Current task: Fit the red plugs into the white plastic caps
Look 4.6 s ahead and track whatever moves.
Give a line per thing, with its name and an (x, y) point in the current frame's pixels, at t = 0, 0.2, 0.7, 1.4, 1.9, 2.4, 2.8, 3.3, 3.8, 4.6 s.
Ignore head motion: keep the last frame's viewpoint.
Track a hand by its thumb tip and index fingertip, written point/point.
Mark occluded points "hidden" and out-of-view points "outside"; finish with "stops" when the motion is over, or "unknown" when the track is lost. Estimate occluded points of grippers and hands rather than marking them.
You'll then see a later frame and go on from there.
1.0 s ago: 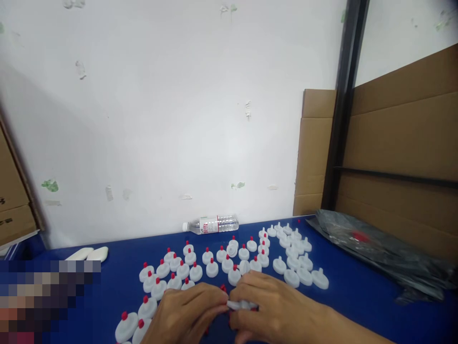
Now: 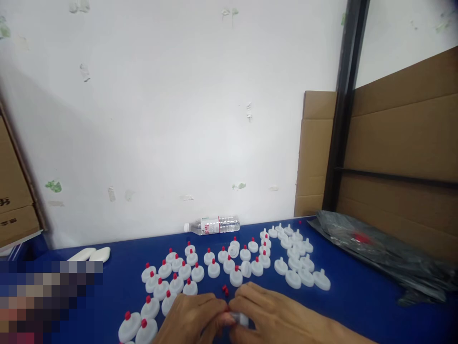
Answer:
white plastic cap: (240, 318) (241, 303) (209, 286) stops
white plastic cap: (281, 267) (281, 267) (281, 267) (280, 267) (265, 241) (248, 264) (240, 286) (238, 287) (246, 266) (277, 253)
left hand: (227, 310)/(220, 334) (225, 300)/(226, 310) (201, 277)/(215, 280) (213, 292)/(219, 303) (216, 293)/(223, 305) (214, 286)/(228, 283) (217, 288)/(230, 284) (220, 287)/(227, 300) (221, 287)/(229, 293) (205, 297)/(209, 308)
right hand: (230, 336)/(239, 334) (230, 333)/(232, 321) (266, 227)/(275, 245) (282, 273)/(278, 263) (266, 248)/(262, 239) (249, 277)/(240, 257) (240, 310)/(229, 275) (239, 296)/(226, 271) (246, 269)/(239, 264) (273, 237)/(280, 245)

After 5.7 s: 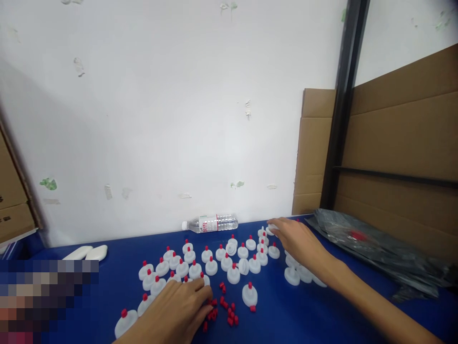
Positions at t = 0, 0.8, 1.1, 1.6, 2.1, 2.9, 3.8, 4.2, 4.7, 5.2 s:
white plastic cap: (272, 228) (235, 267) (235, 273) (235, 275) (239, 291) (235, 300) (206, 296) (203, 285) (200, 276) (205, 276)
small red plug: hidden hidden hidden hidden (223, 287) (222, 299) hidden hidden hidden hidden
left hand: (204, 299)/(206, 310) (203, 288)/(202, 297) outside (214, 325)/(219, 324) (212, 289)/(229, 286) (212, 298)/(221, 309) (201, 285)/(195, 307) (197, 281)/(196, 292) (199, 286)/(208, 287) (207, 296)/(210, 311)
right hand: (275, 229)/(269, 226) (258, 287)/(228, 280) (252, 291)/(227, 285) (251, 292)/(226, 287) (245, 316)/(229, 305) (245, 323)/(232, 321) (265, 237)/(256, 234) (266, 236)/(260, 231) (264, 237)/(257, 231) (260, 234)/(257, 228)

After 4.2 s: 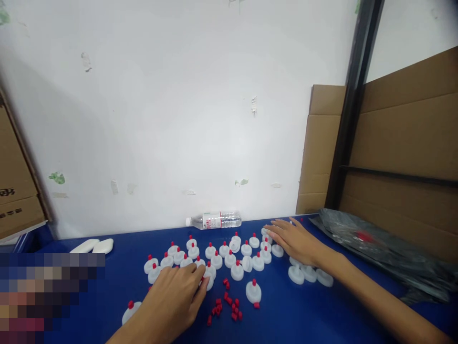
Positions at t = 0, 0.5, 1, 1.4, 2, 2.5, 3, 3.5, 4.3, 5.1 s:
white plastic cap: (208, 280) (205, 271) (210, 271) (210, 271) (210, 271) (210, 271) (210, 271) (210, 271) hidden hidden
white plastic cap: hidden hidden (278, 230) (244, 273) (244, 285) (247, 293) (245, 298) (242, 303) (265, 232) (269, 236)
small red plug: hidden hidden hidden (217, 278) (227, 286) (229, 292) (231, 297) (248, 257) (263, 221) (261, 227)
left hand: (201, 276)/(200, 287) (204, 281)/(212, 282) (211, 291)/(214, 306) (212, 276)/(220, 280) (220, 288)/(230, 289) (224, 292)/(234, 294) (223, 296)/(229, 315) (221, 296)/(228, 317) (228, 313)/(239, 284) (228, 312)/(238, 303)
right hand: (270, 234)/(264, 229) (268, 235)/(261, 229) (265, 232)/(261, 225) (248, 294)/(242, 285) (244, 307)/(238, 303) (240, 317)/(237, 310) (238, 325)/(240, 317) (236, 325)/(241, 323) (263, 233)/(257, 225) (273, 228)/(277, 241)

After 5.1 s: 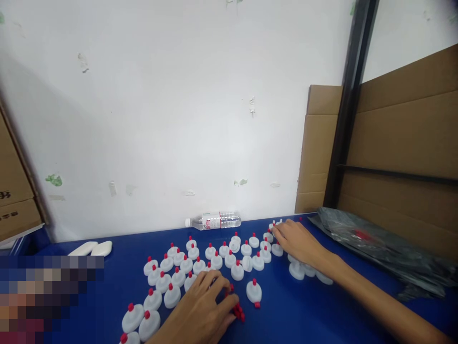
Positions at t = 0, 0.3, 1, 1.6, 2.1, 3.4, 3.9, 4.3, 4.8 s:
white plastic cap: (273, 226) (273, 226) (275, 226) (270, 227) (255, 251) (249, 296) (245, 304) (244, 297) (279, 220)
small red plug: hidden hidden hidden hidden (229, 279) (232, 293) (232, 300) (230, 289) (275, 214)
left hand: (228, 312)/(238, 304) (229, 311)/(241, 305) (234, 307)/(239, 309) (230, 303)/(236, 310) (221, 285)/(229, 289) (227, 293)/(230, 299) (223, 301)/(222, 317) (223, 290)/(226, 302) (224, 297)/(234, 283)
right hand: (273, 228)/(277, 240) (267, 229)/(272, 245) (274, 225)/(281, 238) (267, 224)/(263, 227) (255, 261)/(244, 257) (241, 323)/(236, 312) (237, 325)/(238, 318) (239, 305)/(232, 304) (274, 218)/(274, 231)

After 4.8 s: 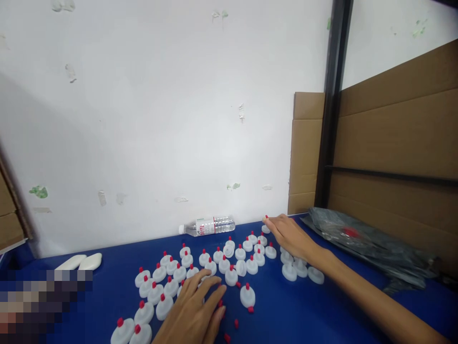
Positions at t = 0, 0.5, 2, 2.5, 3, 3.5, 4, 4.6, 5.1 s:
white plastic cap: (268, 224) (273, 238) stops
white plastic cap: (266, 229) (266, 229) (252, 257) (236, 281) (233, 293) (232, 299) (235, 301) (214, 281) (212, 295)
small red plug: (266, 217) hidden hidden (274, 231) stops
small red plug: hidden hidden hidden hidden (223, 294) (223, 300) (223, 298) (216, 290) (211, 285)
left hand: (218, 305)/(228, 290) (219, 309)/(228, 294) (210, 291)/(215, 301) (212, 287)/(222, 281) (216, 295)/(224, 291) (218, 300)/(224, 315) (221, 301)/(223, 322) (206, 282)/(218, 278) (208, 287)/(220, 279)
right hand: (265, 221)/(267, 234) (267, 222)/(262, 225) (248, 266)/(239, 255) (236, 316)/(239, 295) (233, 321)/(238, 308) (228, 332)/(236, 316) (226, 330)/(233, 319) (264, 223)/(260, 223) (268, 225)/(264, 226)

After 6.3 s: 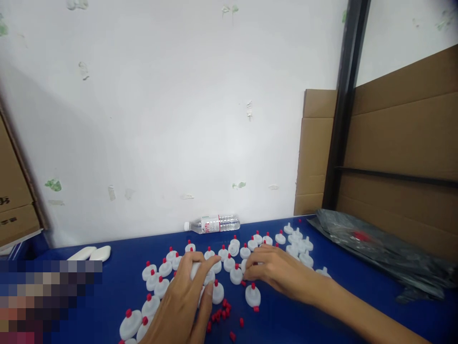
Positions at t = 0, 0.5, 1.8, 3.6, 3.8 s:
white plastic cap: (203, 272) (220, 290) (225, 303) hidden hidden
left hand: (208, 283)/(220, 257) (227, 299)/(230, 270) (234, 320)/(231, 291) unknown
right hand: (251, 274)/(244, 284) (247, 279)/(246, 286) (236, 300)/(243, 301) (240, 310)/(247, 323) (240, 304)/(243, 315)

